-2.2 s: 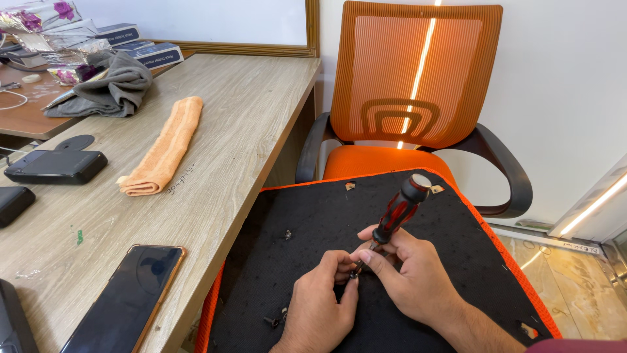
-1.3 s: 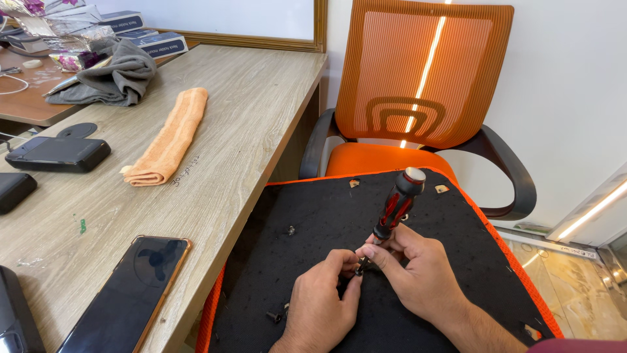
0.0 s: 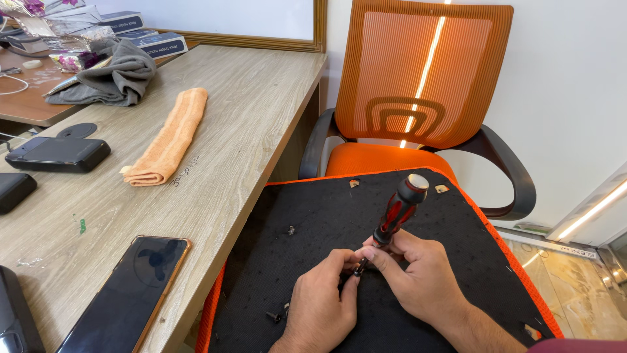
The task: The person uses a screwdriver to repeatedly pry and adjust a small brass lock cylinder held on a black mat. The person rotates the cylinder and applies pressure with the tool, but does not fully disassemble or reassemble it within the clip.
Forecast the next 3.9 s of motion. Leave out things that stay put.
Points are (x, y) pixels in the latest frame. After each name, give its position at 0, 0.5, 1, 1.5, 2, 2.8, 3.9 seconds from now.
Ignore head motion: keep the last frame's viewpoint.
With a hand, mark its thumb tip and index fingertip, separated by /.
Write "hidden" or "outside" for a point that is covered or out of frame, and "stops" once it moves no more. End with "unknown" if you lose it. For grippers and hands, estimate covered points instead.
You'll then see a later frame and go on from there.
red and black screwdriver: (393, 220) (389, 221) (393, 217) (402, 233) (400, 227) (395, 221) (388, 220)
right hand: (367, 254)/(366, 250) (368, 255)/(367, 253) (368, 253)/(369, 245) (370, 254)/(369, 243) (370, 252)/(372, 236) (372, 253)/(365, 231) (372, 252)/(368, 240)

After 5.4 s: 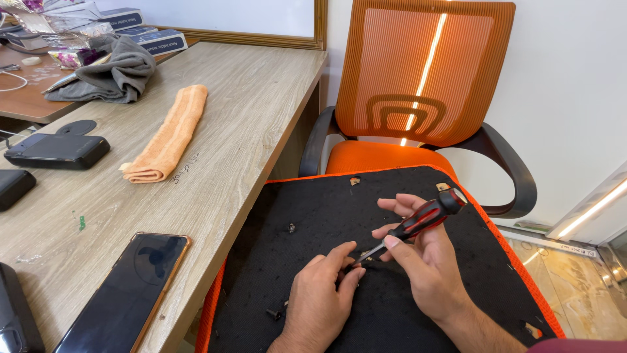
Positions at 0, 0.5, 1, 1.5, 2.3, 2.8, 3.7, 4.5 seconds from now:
red and black screwdriver: (411, 227) (414, 222) (401, 233) (367, 245) (357, 252) (360, 261) (397, 242) (402, 265)
left hand: (361, 273)/(352, 246) (359, 276)/(351, 249) (358, 276)/(352, 243) (358, 269)/(346, 248) (355, 271)/(309, 211) (352, 274)/(302, 213) (354, 272)/(313, 215) (355, 272)/(311, 216)
right hand: (393, 238)/(399, 199) (393, 230)/(398, 219) (377, 242)/(378, 239) (360, 259)/(365, 238) (357, 270)/(359, 240) (356, 276)/(358, 249) (377, 251)/(395, 211) (379, 264)/(385, 252)

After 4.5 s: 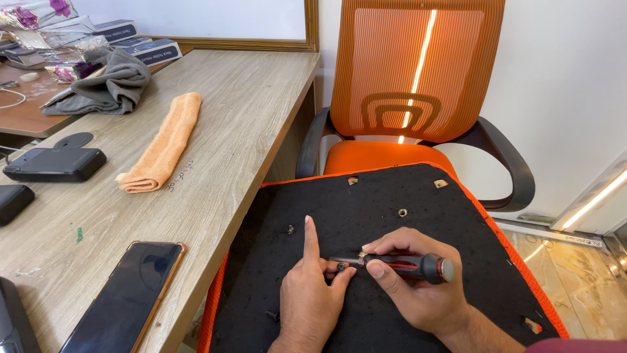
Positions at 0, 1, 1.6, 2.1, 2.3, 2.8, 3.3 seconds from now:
red and black screwdriver: (394, 264) (404, 260) (404, 259) (402, 256) stops
right hand: (371, 264)/(376, 251) (383, 259)/(389, 247) (382, 262)/(392, 245) (383, 264)/(392, 242) (385, 259)/(393, 241) (385, 255)/(396, 240) (386, 254)/(397, 236)

